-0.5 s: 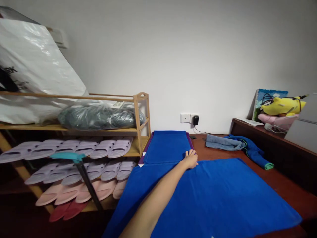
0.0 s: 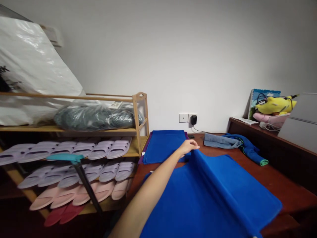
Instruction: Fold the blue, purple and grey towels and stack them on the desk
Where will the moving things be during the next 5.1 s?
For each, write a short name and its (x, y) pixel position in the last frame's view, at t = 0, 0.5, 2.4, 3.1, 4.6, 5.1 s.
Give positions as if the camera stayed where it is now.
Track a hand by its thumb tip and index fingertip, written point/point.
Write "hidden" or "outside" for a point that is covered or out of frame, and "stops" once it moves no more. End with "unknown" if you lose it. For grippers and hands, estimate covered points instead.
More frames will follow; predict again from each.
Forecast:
bright blue towel: (208, 192) (221, 179) (179, 196) (173, 178) outside (157, 229)
folded bright blue towel: (165, 145) (165, 145) hidden (166, 143) (150, 178) hidden
folded purple towel: (145, 149) hidden hidden (186, 143) (120, 217) (120, 217)
left hand: (202, 148)/(197, 147) (187, 125)/(187, 119) (94, 139)/(93, 149) (147, 158)/(150, 155) (79, 205)/(89, 206) unknown

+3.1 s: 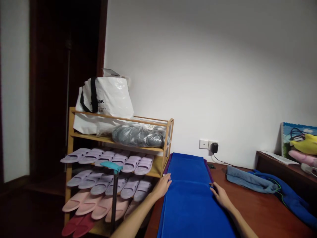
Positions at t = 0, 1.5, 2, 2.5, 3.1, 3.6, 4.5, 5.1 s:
bright blue towel: (194, 212) outside (223, 232) (221, 227) (194, 214) (192, 217) (196, 224) (195, 216)
folded bright blue towel: (188, 167) (194, 199) hidden hidden hidden hidden hidden hidden
folded purple towel: (209, 171) outside outside outside outside outside outside (156, 214)
left hand: (170, 181)/(173, 178) (151, 205)/(151, 210) (153, 150)/(152, 156) (162, 138)/(162, 144) (176, 170)/(174, 167) (188, 186)/(188, 178) outside/(175, 233) outside/(193, 224)

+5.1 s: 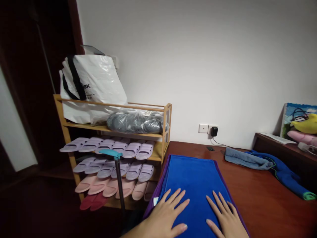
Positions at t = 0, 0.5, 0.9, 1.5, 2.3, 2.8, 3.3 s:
bright blue towel: (194, 192) (193, 187) (190, 162) (190, 157) stops
grey-blue HAPPY LIFE towel: (247, 159) (247, 159) (247, 159) (245, 157) (271, 207) (260, 228) (207, 218)
folded purple towel: (158, 192) (157, 190) (164, 165) (166, 158) stops
left hand: (185, 230)/(192, 200) (196, 228)/(200, 197) (191, 183)/(194, 169) (190, 172)/(192, 162) (195, 182)/(200, 174) outside outside/(195, 206)
right hand: (208, 220)/(206, 196) (206, 220)/(203, 196) (196, 180)/(196, 168) (236, 163)/(240, 160) (248, 209)/(243, 210) (246, 209)/(244, 210) (225, 212)/(228, 219)

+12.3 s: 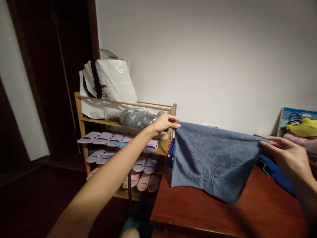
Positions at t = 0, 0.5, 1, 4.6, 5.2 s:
grey-blue HAPPY LIFE towel: (213, 161) (219, 164) (212, 192) (213, 184) (199, 180)
left hand: (181, 127)/(182, 124) (177, 124)/(175, 125) (165, 142)/(165, 143) (170, 129)/(170, 133) (178, 142)/(177, 140)

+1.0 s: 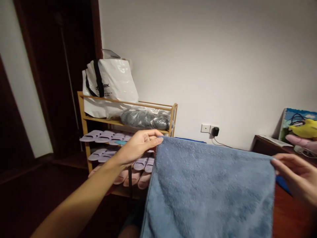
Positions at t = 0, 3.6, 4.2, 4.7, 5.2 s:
grey-blue HAPPY LIFE towel: (211, 192) (212, 183) (198, 180) (197, 182) (196, 182)
left hand: (165, 141)/(164, 142) (170, 129)/(170, 133) (178, 141)/(177, 140) unknown

